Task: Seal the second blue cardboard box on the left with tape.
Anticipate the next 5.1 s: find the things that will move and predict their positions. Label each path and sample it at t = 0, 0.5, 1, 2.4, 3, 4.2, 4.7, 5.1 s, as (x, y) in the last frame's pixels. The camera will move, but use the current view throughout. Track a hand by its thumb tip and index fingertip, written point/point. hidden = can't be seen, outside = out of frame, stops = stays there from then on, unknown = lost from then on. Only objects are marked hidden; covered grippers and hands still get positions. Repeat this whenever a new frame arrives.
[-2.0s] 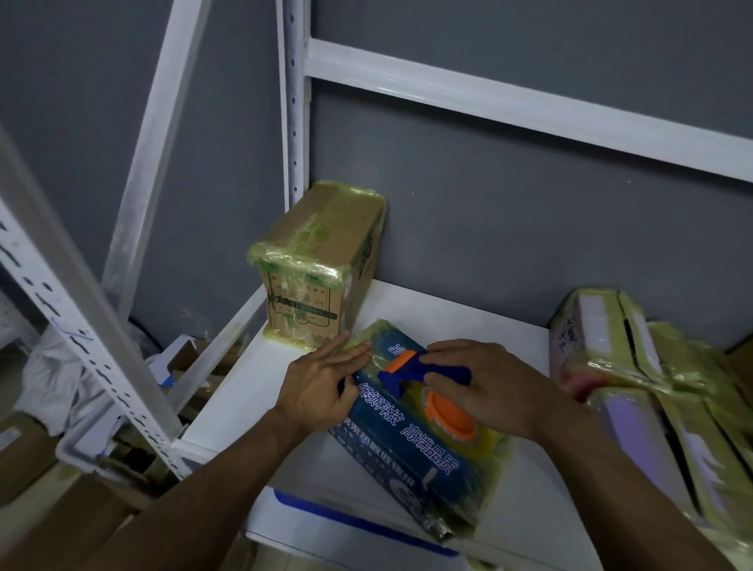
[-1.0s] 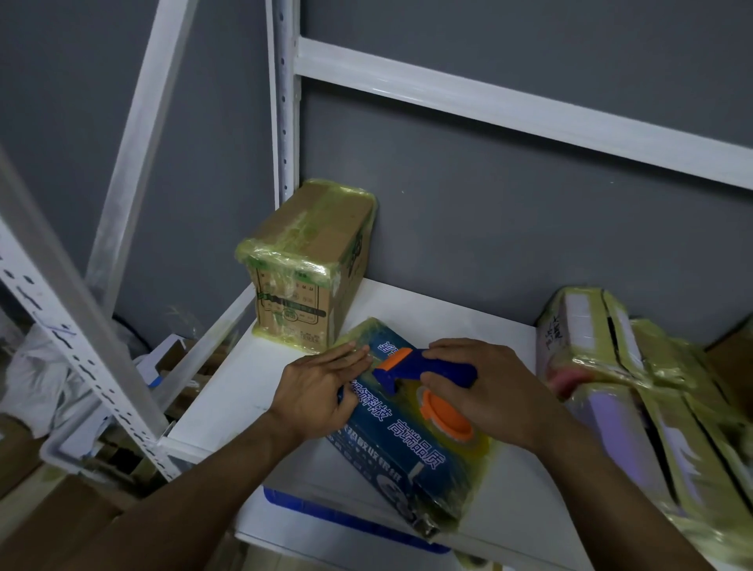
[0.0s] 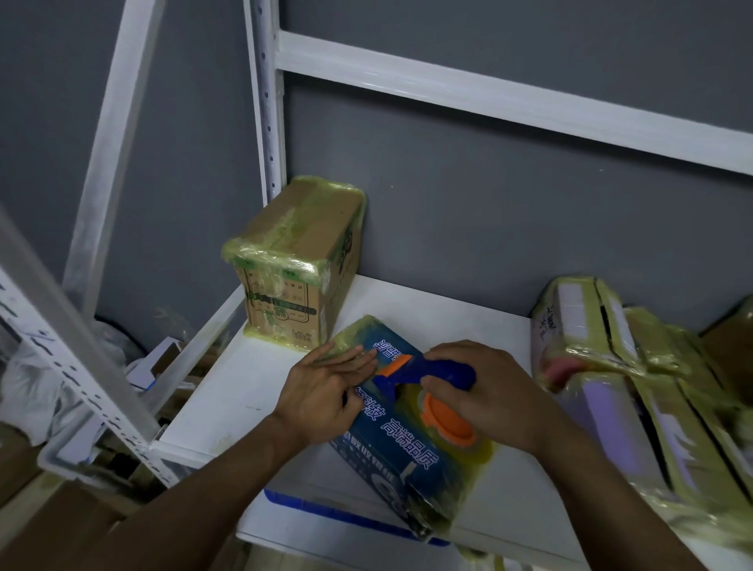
blue cardboard box: (395, 421) (395, 421) (389, 422) (405, 423) (420, 415) (442, 401) (438, 382) (441, 374)
blue and orange tape dispenser: (432, 391) (450, 410) (454, 411) (501, 435) (505, 448) (557, 496) (544, 475) (555, 493)
left hand: (355, 391)/(375, 362) (360, 387)/(377, 352) (375, 400)/(394, 368) (399, 405)/(422, 376) (415, 405)/(443, 381) (452, 433)/(480, 408) (441, 403)/(469, 386) (444, 395)/(469, 377)
right hand: (424, 378)/(419, 358) (440, 393)/(432, 370) (436, 390)/(435, 368) (487, 405)/(478, 386) (490, 418)/(490, 419) (542, 477)/(541, 450) (536, 467)/(536, 440) (541, 495)/(548, 462)

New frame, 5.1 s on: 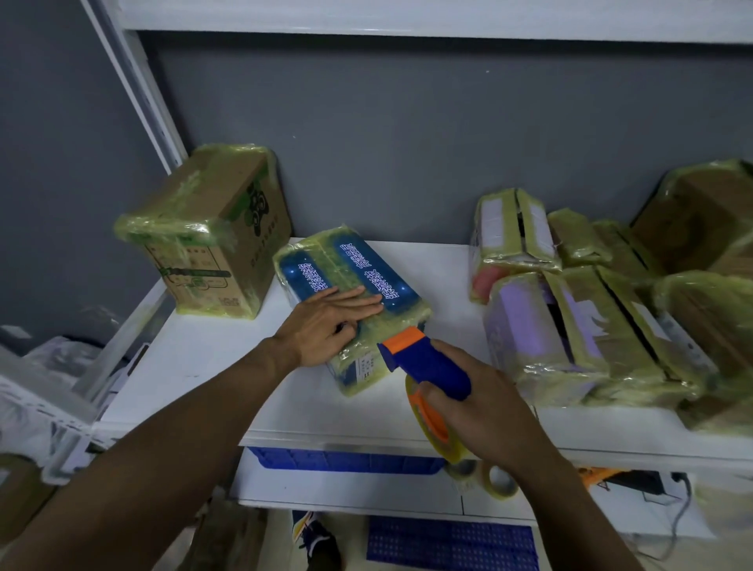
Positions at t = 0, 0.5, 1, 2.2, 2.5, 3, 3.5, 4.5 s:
blue cardboard box: (349, 304) (345, 306) (352, 303) (352, 301) (352, 302) (345, 297) (362, 300) (369, 301)
blue and orange tape dispenser: (429, 377) (423, 373) (443, 400) (418, 383) (416, 378) (436, 372) (458, 389) (419, 385)
left hand: (353, 322)/(380, 302) (379, 328)/(390, 308) (376, 327)/(389, 305) (397, 340)/(394, 308) (389, 345)/(394, 307) (381, 352)/(370, 307) (376, 356)/(373, 309) (366, 358)/(376, 355)
right hand: (422, 383)/(417, 350) (410, 378)/(415, 346) (436, 405)/(432, 382) (402, 379)/(404, 365) (397, 376)/(408, 361) (423, 370)/(435, 363) (439, 400)/(467, 421) (414, 409)/(431, 394)

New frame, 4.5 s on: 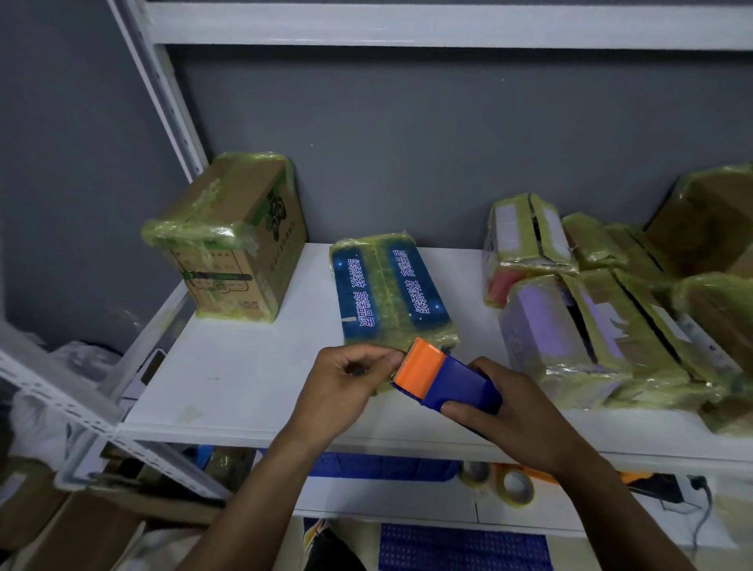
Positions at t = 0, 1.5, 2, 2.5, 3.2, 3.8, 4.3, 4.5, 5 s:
blue and orange tape dispenser: (447, 384) (430, 374) (418, 367) (408, 356) (408, 343) (411, 337) (413, 340) (416, 344) (437, 339)
left hand: (396, 357)/(405, 354) (367, 349)/(374, 351) (311, 349)/(317, 351) (290, 347)/(297, 346) (330, 361)/(339, 355) (346, 347)/(356, 330) (365, 353)/(362, 326) (364, 354)/(360, 329) (361, 355)/(371, 323)
right hand: (444, 407)/(458, 393) (429, 385)/(451, 383) (417, 378)/(448, 375) (403, 359)/(441, 359) (382, 349)/(430, 318) (385, 343)/(431, 316) (391, 344)/(430, 312) (396, 347)/(435, 314) (416, 340)/(458, 314)

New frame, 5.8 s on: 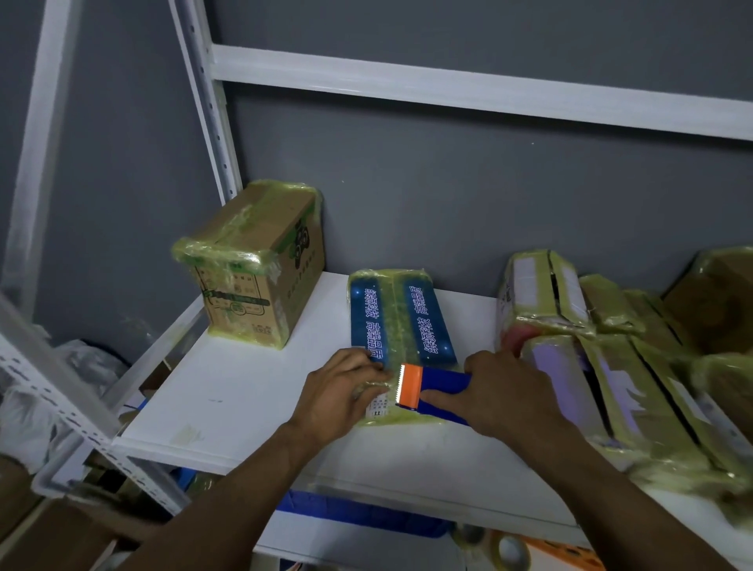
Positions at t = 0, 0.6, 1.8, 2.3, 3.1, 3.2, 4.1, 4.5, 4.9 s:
blue cardboard box: (399, 341) (383, 353) (367, 353) (357, 356) (356, 358) (355, 358) (355, 354) stops
blue and orange tape dispenser: (440, 391) (449, 403) (441, 416) (438, 422) (442, 428) (440, 428) (455, 445) (427, 429) (423, 426)
left hand: (384, 392)/(385, 375) (353, 400)/(368, 375) (354, 402)/(366, 388) (381, 419)/(384, 401) (365, 412)/(386, 390) (371, 419)/(385, 395) (380, 428)/(375, 399) (381, 423)/(377, 388) (386, 421)/(381, 389)
right hand: (420, 393)/(466, 376) (429, 404)/(475, 384) (427, 418)/(465, 395) (419, 422)/(462, 416) (426, 429)/(466, 422) (421, 427)/(462, 422) (440, 445)/(486, 449) (410, 426)/(451, 421) (407, 423)/(446, 417)

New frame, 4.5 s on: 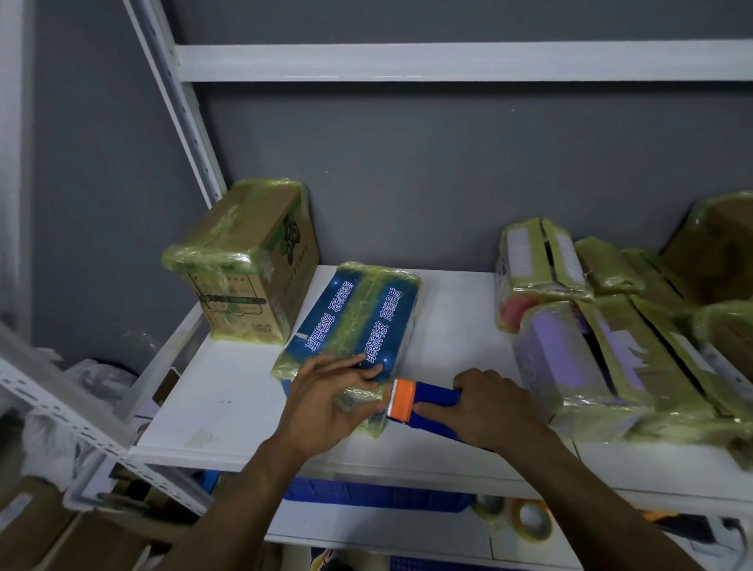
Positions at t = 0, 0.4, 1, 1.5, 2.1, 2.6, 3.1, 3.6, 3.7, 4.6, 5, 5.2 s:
blue cardboard box: (352, 341) (351, 340) (348, 335) (397, 336) (388, 325) (402, 328) stops
blue and orange tape dispenser: (432, 406) (428, 404) (458, 383) (481, 371) (513, 378) (506, 394) (472, 417) (467, 430) (463, 431) (450, 425) (431, 395) (419, 382)
left hand: (385, 405)/(378, 372) (389, 402)/(383, 372) (397, 386)/(363, 344) (380, 385)/(377, 335) (472, 371)/(436, 326) (422, 389)/(409, 336) (403, 389)/(408, 385) (405, 401)/(415, 404) (402, 401)/(412, 402) (319, 389)/(326, 392) (319, 380)/(319, 381) (311, 376)/(317, 377)
right hand: (414, 406)/(454, 396) (411, 403)/(450, 393) (455, 379)/(490, 396) (474, 362)/(504, 390) (514, 358)/(527, 398) (504, 376)/(523, 409) (466, 407)/(492, 426) (463, 424)/(481, 435) (458, 428)/(478, 437) (440, 424)/(475, 431) (415, 394)/(450, 387) (399, 380)/(438, 364)

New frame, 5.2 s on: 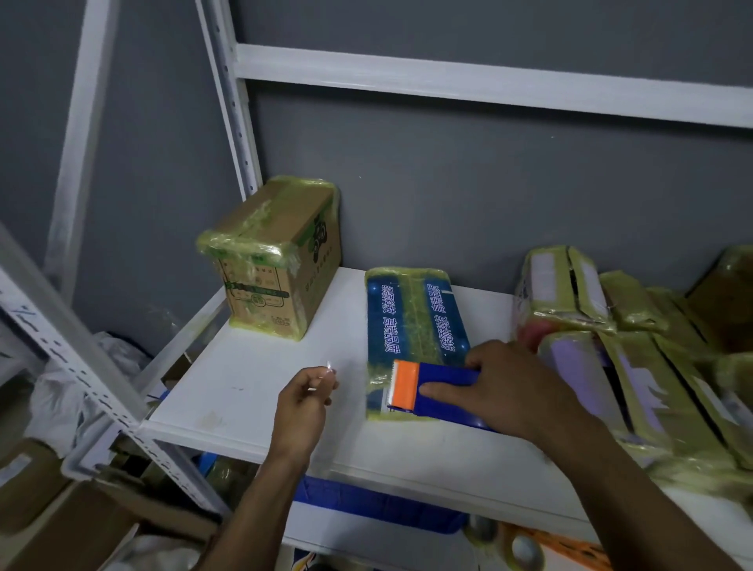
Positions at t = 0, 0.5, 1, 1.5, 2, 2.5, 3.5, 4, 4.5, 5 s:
blue and orange tape dispenser: (438, 392) (435, 382) (436, 381) (437, 383) (459, 381) (457, 376) (472, 381) (491, 375) stops
left hand: (327, 374)/(333, 376) (352, 380)/(364, 381) (363, 381)/(369, 372) (378, 391)/(381, 364) (382, 379)/(388, 365) (383, 384)/(395, 361) (417, 379)/(417, 363) (405, 368)/(419, 350) (436, 378)/(442, 357) (413, 371)/(422, 356)
right hand: (419, 388)/(457, 377) (406, 377)/(455, 356) (407, 377)/(458, 361) (410, 379)/(456, 360) (432, 379)/(479, 355) (428, 375)/(476, 353) (443, 378)/(493, 368) (469, 375)/(517, 369) (469, 371)/(514, 370) (476, 373)/(519, 371)

